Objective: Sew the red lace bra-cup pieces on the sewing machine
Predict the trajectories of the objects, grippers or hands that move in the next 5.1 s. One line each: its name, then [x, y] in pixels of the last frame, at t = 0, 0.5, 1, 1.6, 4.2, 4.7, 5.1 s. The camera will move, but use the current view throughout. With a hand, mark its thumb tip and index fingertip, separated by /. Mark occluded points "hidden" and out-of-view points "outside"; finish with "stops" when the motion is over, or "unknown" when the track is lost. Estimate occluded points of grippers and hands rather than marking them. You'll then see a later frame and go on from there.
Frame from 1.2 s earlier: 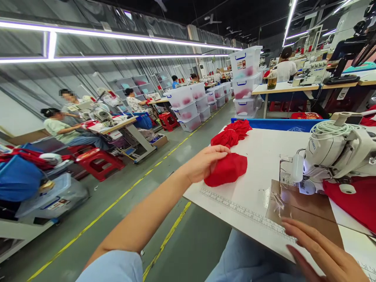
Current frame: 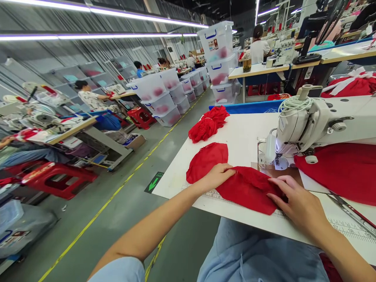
red lace bra-cup piece: [249, 189] [260, 196] [251, 188] [245, 185] hidden hidden hidden
red lace bra-cup piece: [206, 161] [206, 161] [206, 161] [206, 161] [209, 164] [213, 169] [219, 173]
left hand: [235, 171]/[231, 176] [238, 172]/[244, 175] [232, 167]/[237, 168] [229, 166]/[232, 166] [207, 146]/[205, 149] [211, 147]/[209, 148] [220, 154]/[224, 158]
right hand: [272, 188]/[269, 181] [289, 175]/[285, 175] [291, 191]/[283, 162] [294, 184]/[295, 165] unknown

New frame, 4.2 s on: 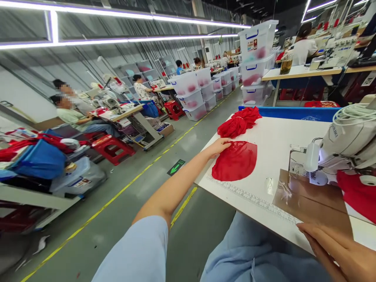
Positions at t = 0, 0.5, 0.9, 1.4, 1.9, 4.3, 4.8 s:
stack of red lace bra-cup pieces: [360, 193] [360, 193] [360, 193] [360, 193] outside outside outside
red lace bra-cup piece: [236, 161] [243, 167] [252, 171] outside hidden hidden hidden
left hand: [235, 144]/[233, 147] [242, 146]/[239, 146] [253, 153]/[256, 158] [365, 236]/outside outside outside outside

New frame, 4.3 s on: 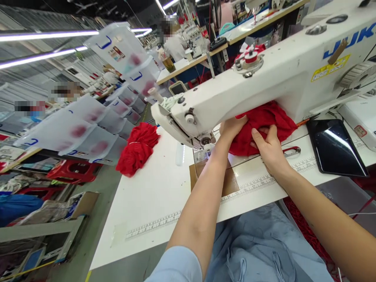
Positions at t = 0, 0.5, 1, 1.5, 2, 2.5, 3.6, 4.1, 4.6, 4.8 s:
stack of red lace bra-cup pieces: [261, 129] [276, 126] [173, 238] [133, 201] [128, 207] [112, 208] stops
red lace bra-cup piece: hidden hidden hidden hidden hidden [82, 242] [185, 213] [210, 201] [233, 190] [219, 196]
left hand: [246, 114]/[240, 113] [283, 138]/[273, 134] outside/[142, 258] [110, 193]/[111, 195] [99, 208]/[108, 198] [91, 215]/[111, 203] [158, 189]/[172, 183] [176, 196]/[181, 181] [164, 199]/[174, 193] [188, 187]/[191, 183]

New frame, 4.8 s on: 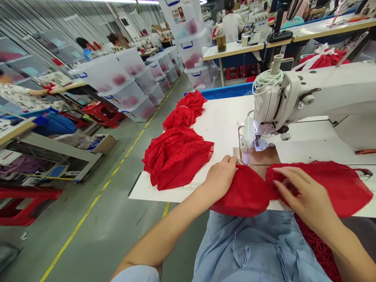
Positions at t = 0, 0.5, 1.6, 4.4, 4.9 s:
red lace bra-cup piece: [242, 192] [239, 190] [227, 185] hidden hidden
red lace bra-cup piece: hidden hidden hidden [181, 159] [221, 167]
left hand: [235, 167]/[237, 165] [229, 175]/[230, 174] [223, 169]/[224, 174] [164, 165]/[170, 167] [191, 168]/[193, 168]
right hand: [280, 179]/[274, 172] [285, 184]/[281, 175] [298, 187]/[289, 180] [225, 243]/[217, 252] unknown

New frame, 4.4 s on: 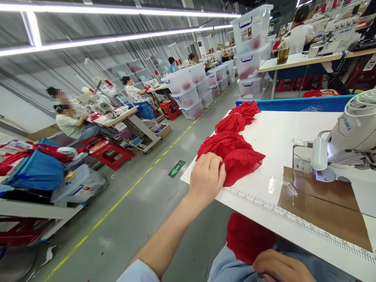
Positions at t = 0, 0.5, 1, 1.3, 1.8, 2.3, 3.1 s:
red lace bra-cup piece: [237, 162] [275, 184] [323, 211] [358, 231] [370, 236] outside outside
red lace bra-cup piece: hidden hidden [227, 171] [278, 197] [269, 176] [274, 200] [279, 200]
left hand: [222, 163]/[225, 166] [244, 174]/[243, 174] [221, 165]/[228, 166] [273, 192]/[281, 190] [277, 158]/[264, 167] [290, 171]/[286, 179] [296, 179]/[294, 182]

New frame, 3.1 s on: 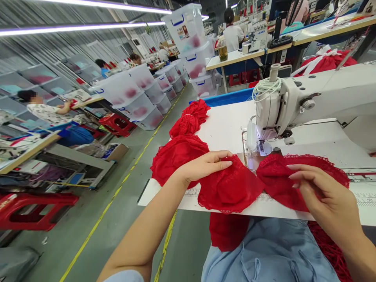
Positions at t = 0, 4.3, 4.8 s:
red lace bra-cup piece: hidden [316, 225] [305, 198]
red lace bra-cup piece: hidden [242, 184] [237, 192]
left hand: [236, 163]/[240, 165] [233, 187]/[237, 177] [257, 169]/[244, 167]
right hand: [297, 179]/[287, 180] [325, 200]/[312, 193] [288, 173]/[296, 178]

